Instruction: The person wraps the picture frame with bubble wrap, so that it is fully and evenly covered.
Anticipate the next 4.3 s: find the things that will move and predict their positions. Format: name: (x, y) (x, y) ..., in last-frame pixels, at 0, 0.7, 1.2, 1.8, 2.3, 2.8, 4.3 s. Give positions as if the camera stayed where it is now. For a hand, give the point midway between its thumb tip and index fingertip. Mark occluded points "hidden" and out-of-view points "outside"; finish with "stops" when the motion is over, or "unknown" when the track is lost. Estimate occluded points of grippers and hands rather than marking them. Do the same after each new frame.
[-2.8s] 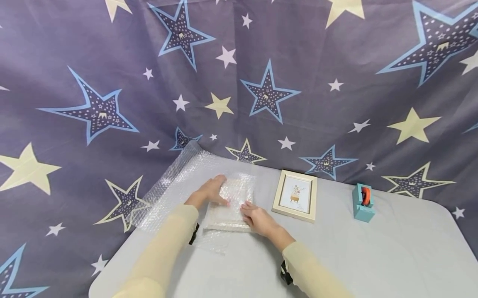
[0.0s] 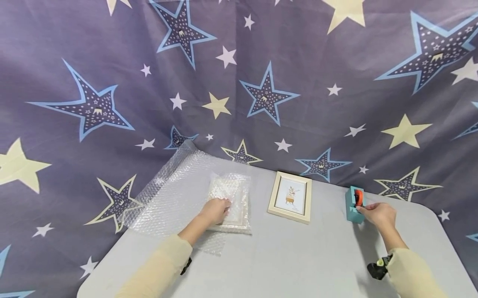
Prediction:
right hand: (356, 210) (356, 208) (359, 203) (354, 198) (359, 193) (359, 202) (353, 221)

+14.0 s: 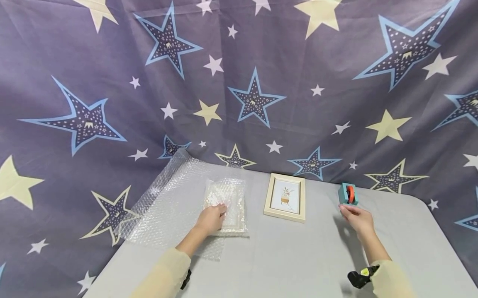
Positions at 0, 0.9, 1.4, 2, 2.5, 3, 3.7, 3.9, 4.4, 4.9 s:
strip of translucent reddish tape: (343, 205) (284, 203) (258, 204) (228, 202) (229, 205) (233, 204) (232, 206) (232, 205) hidden hidden
right hand: (333, 206) (278, 204) (251, 203) (226, 201) (226, 203) (237, 198) (232, 210) (234, 210) unknown

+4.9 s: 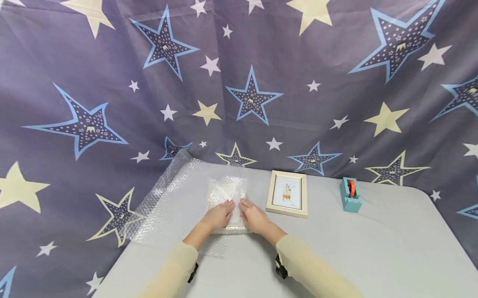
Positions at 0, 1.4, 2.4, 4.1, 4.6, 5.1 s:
bubble-wrapped picture frame: (227, 205) (230, 201) (311, 219) (348, 249) stops
strip of translucent reddish tape: hidden (231, 199) (309, 216) (351, 249) hidden hidden
left hand: (229, 207) (205, 195) (283, 207) (307, 232) (249, 201) (185, 187)
right hand: (236, 207) (247, 198) (329, 217) unknown

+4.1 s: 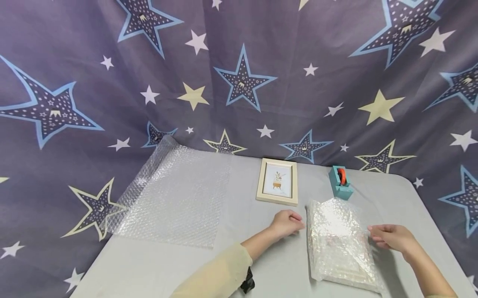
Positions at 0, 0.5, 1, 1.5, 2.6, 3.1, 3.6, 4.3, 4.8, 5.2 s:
clear bubble wrap sheet: (173, 192) (173, 192) (173, 192) (181, 195) (182, 195) (184, 198) (192, 199) (205, 193) stops
left hand: (297, 222) (240, 192) (171, 178) (139, 175) (141, 176) (144, 173) (152, 166) (164, 155) (169, 155) (177, 153)

